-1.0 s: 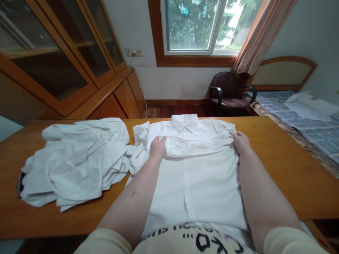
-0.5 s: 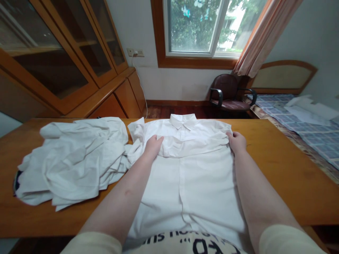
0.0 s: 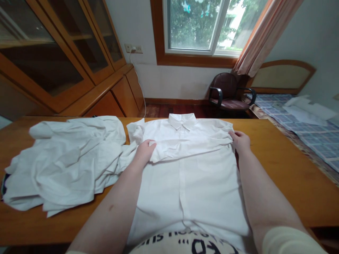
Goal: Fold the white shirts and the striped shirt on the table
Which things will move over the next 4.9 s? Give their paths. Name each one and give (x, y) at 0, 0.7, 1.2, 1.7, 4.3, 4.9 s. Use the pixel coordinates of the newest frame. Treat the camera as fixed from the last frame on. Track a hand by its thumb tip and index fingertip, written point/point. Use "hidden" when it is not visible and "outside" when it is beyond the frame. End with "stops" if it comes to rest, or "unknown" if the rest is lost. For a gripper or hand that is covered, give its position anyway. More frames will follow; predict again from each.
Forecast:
left hand: (156, 144)/(155, 143) (147, 147)/(152, 147) (146, 144)/(147, 144) (147, 145)/(148, 145) (147, 144)/(149, 143) (147, 148)/(145, 151)
right hand: (229, 132)/(230, 133) (231, 133)/(233, 131) (231, 132)/(233, 130) (229, 145)/(231, 141) (223, 123)/(222, 126) (221, 123)/(222, 124)

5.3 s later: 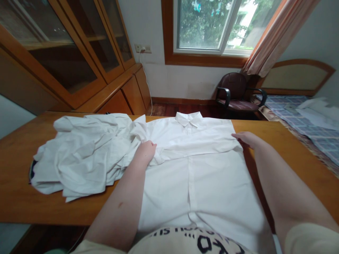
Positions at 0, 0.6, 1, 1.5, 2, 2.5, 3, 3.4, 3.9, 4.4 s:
left hand: (155, 145)/(153, 148) (155, 144)/(155, 147) (155, 146)/(155, 148) (159, 151)/(156, 153) (158, 150)/(156, 146) (170, 164)/(175, 164) (180, 163)/(175, 163) (205, 148)/(203, 142) (209, 148)/(207, 136) (199, 159)/(197, 147)

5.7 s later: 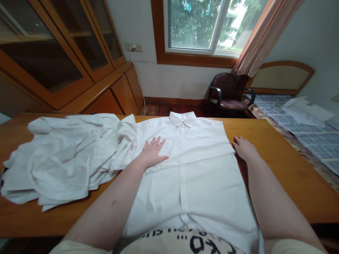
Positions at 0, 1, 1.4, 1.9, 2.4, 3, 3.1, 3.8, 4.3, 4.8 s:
right hand: (232, 141)/(233, 137) (229, 142)/(230, 144) (230, 141)/(230, 145) (229, 144)/(233, 150) (229, 144)/(236, 150) (230, 139)/(232, 138) (221, 141)/(222, 134) (201, 149)/(200, 137) (211, 124)/(216, 119) (188, 151)/(189, 139)

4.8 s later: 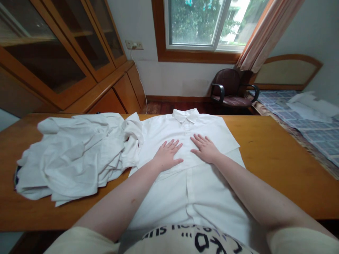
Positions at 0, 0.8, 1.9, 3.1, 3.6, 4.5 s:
right hand: (192, 149)/(192, 137) (216, 138)/(221, 129) (175, 160)/(172, 155) (175, 158)/(174, 159) (178, 156)/(177, 158) (181, 153)/(178, 144)

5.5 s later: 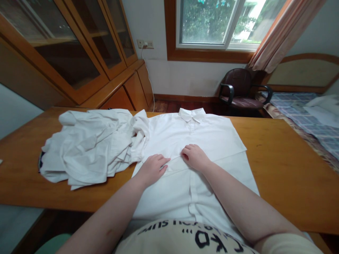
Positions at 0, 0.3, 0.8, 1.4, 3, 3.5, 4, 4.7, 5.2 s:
left hand: (167, 166)/(171, 161) (168, 166)/(173, 164) (168, 166)/(172, 165) (151, 138)/(148, 131) (179, 158)/(186, 156) (163, 145)/(165, 137) (146, 139)/(151, 137) (163, 139)/(161, 132) (166, 130)/(160, 131)
right hand: (183, 155)/(182, 156) (179, 162)/(175, 153) (177, 168)/(177, 151) (181, 158)/(184, 142) unknown

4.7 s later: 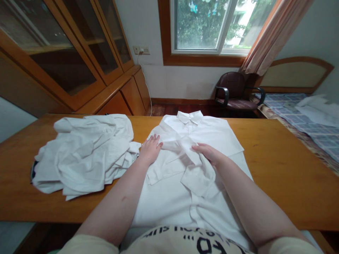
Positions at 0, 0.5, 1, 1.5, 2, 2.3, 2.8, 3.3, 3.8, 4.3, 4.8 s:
left hand: (161, 143)/(159, 136) (164, 133)/(158, 134) (169, 132)/(169, 127) (164, 130)/(158, 124) (160, 122)/(156, 118) (155, 119)/(154, 121) (159, 120)/(156, 118) (168, 127)/(161, 119) stops
right hand: (192, 148)/(189, 148) (211, 150)/(209, 144) (211, 155)/(207, 149) (209, 152)/(205, 148) (209, 151)/(205, 148) (209, 151)/(205, 147) (209, 151)/(204, 147) (214, 155)/(210, 154) (206, 170)/(204, 159) (218, 150)/(220, 152) (226, 151)/(230, 151)

